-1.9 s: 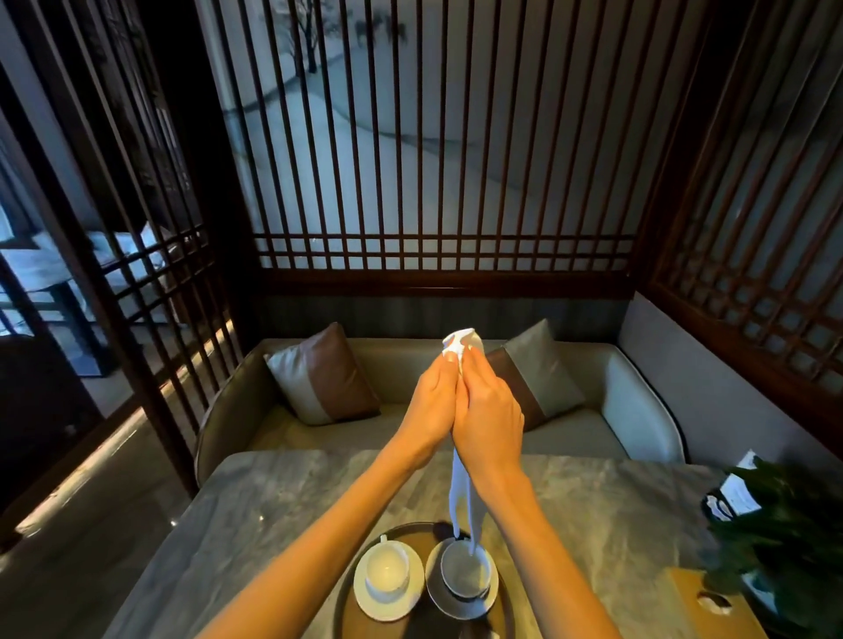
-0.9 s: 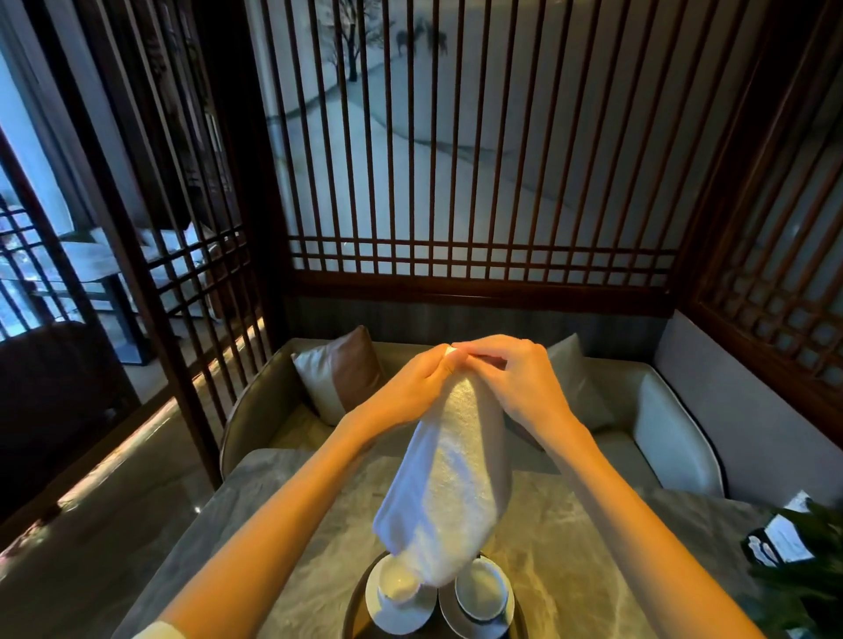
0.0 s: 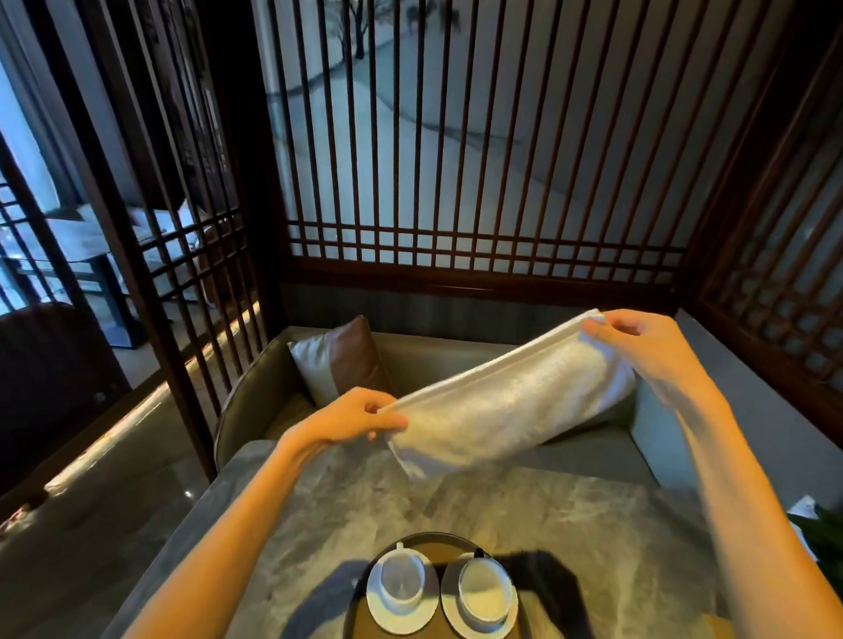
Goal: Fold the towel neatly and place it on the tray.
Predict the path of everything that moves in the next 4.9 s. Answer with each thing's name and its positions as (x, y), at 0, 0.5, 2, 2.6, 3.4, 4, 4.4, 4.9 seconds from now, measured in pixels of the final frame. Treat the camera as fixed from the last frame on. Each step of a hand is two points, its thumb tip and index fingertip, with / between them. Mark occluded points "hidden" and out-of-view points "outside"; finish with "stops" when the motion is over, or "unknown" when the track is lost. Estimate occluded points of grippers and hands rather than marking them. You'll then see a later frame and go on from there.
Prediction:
white towel: (507, 399) (496, 398) (468, 428) (466, 407) (460, 463) (465, 473) (468, 464) (487, 441)
left hand: (408, 421)/(409, 430) (380, 362)/(384, 362) (461, 392)/(456, 389) (460, 390)/(462, 384) (472, 400)/(482, 397) (485, 403)/(494, 402) (484, 418)/(496, 402) (446, 407)/(462, 399)
right hand: (582, 324)/(580, 326) (614, 347)/(612, 346) (481, 396)/(483, 384) (474, 409)/(473, 385) (486, 414)/(489, 395) (494, 414)/(492, 400) (499, 413)/(498, 388) (535, 406)/(530, 386)

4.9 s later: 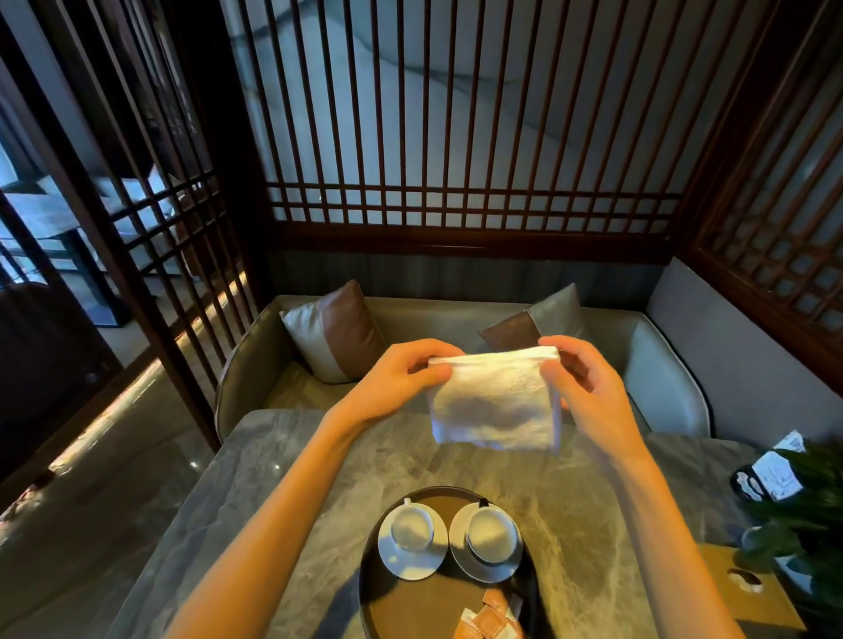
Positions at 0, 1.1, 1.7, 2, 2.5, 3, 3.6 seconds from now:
white towel: (495, 398) (474, 497) (601, 469) (624, 450) (621, 463) (590, 508) (504, 506)
left hand: (452, 366)/(467, 357) (438, 490)/(450, 454) (545, 446)/(563, 460) (569, 452)/(585, 471) (601, 470)/(575, 433) (578, 528)/(539, 462) (473, 528)/(471, 502)
right hand: (543, 360)/(538, 340) (518, 499)/(502, 495) (649, 461)/(648, 468) (665, 450)/(687, 461) (669, 452)/(674, 471) (612, 491)/(624, 439) (540, 509)/(520, 495)

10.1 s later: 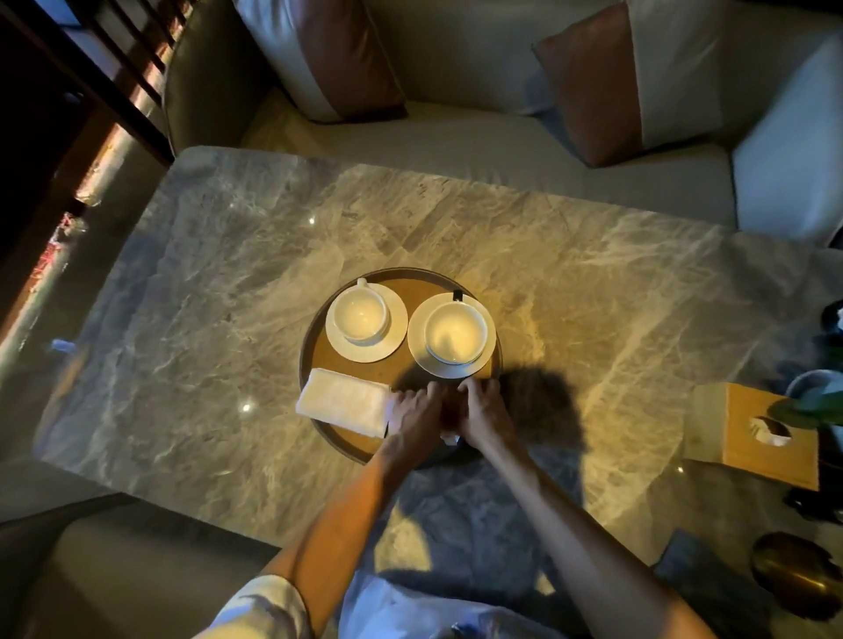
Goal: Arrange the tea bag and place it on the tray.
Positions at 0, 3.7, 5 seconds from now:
orange and white tea bag packets: (452, 419) (573, 433) (592, 438)
left hand: (456, 434)/(438, 396) (553, 429)/(554, 400) (581, 429)/(584, 419)
right hand: (460, 416)/(463, 390) (583, 411)/(582, 410) (587, 411)/(583, 376)

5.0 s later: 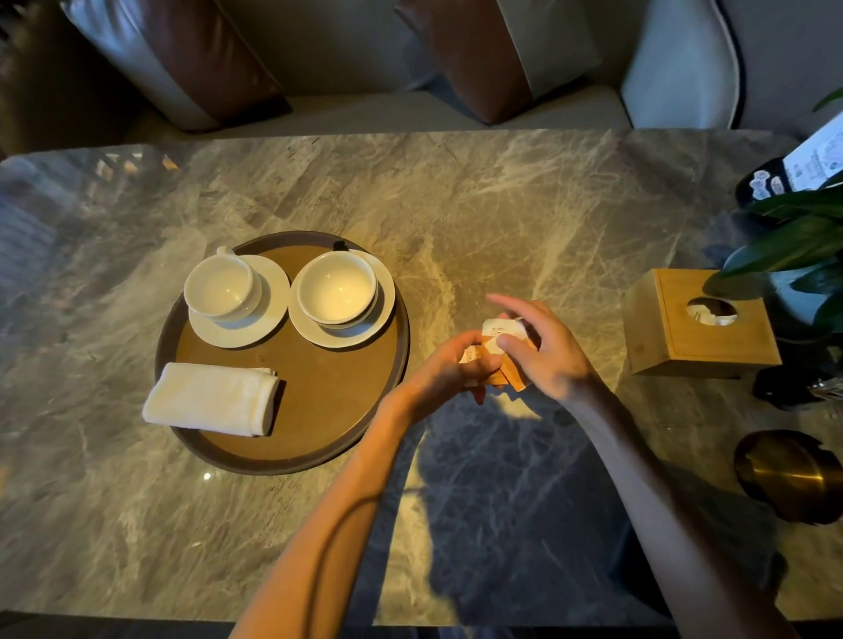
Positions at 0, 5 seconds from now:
orange and white tea bag packets: (498, 353) (332, 388)
left hand: (500, 360)/(506, 351) (307, 386)/(314, 384)
right hand: (502, 337)/(486, 295) (357, 381)/(360, 388)

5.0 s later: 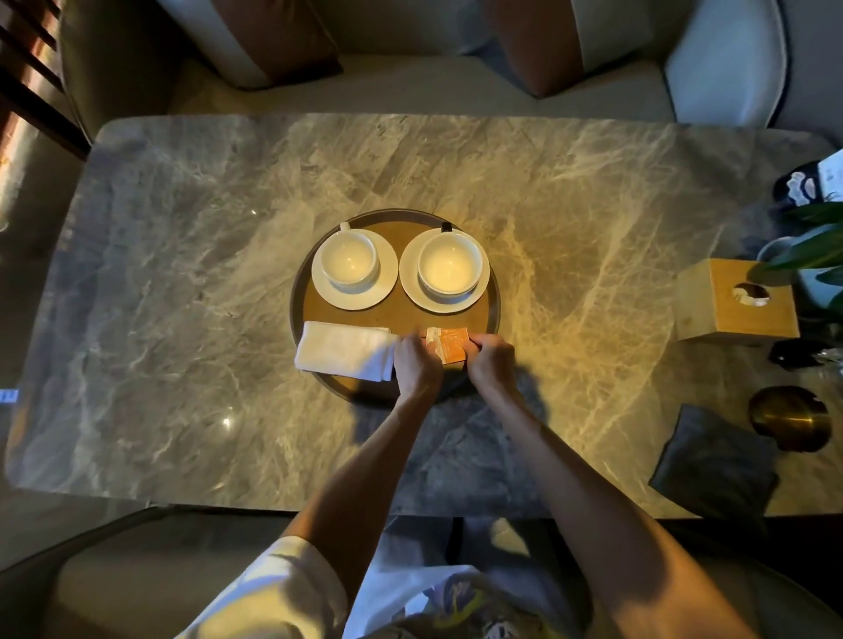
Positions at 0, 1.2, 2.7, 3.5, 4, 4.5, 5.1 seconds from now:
white towel: (346, 350) (346, 350) (344, 350) (367, 320) stops
orange and white tea bag packets: (447, 345) (450, 344) (462, 330) stops
round brown tray: (395, 307) (395, 307) (395, 307) (395, 307) (398, 308) (425, 282) (429, 275)
left hand: (426, 343)/(427, 341) (441, 334)/(435, 339) (309, 338)/(304, 335) (299, 300)/(295, 318) (285, 318)/(293, 300) (315, 291)/(326, 283) (339, 339)/(353, 342)
right hand: (469, 341)/(467, 346) (468, 335)/(468, 330) (380, 339)/(386, 348) (413, 313)/(414, 315) (497, 317)/(503, 310) (522, 288)/(528, 284) (518, 321)/(517, 313)

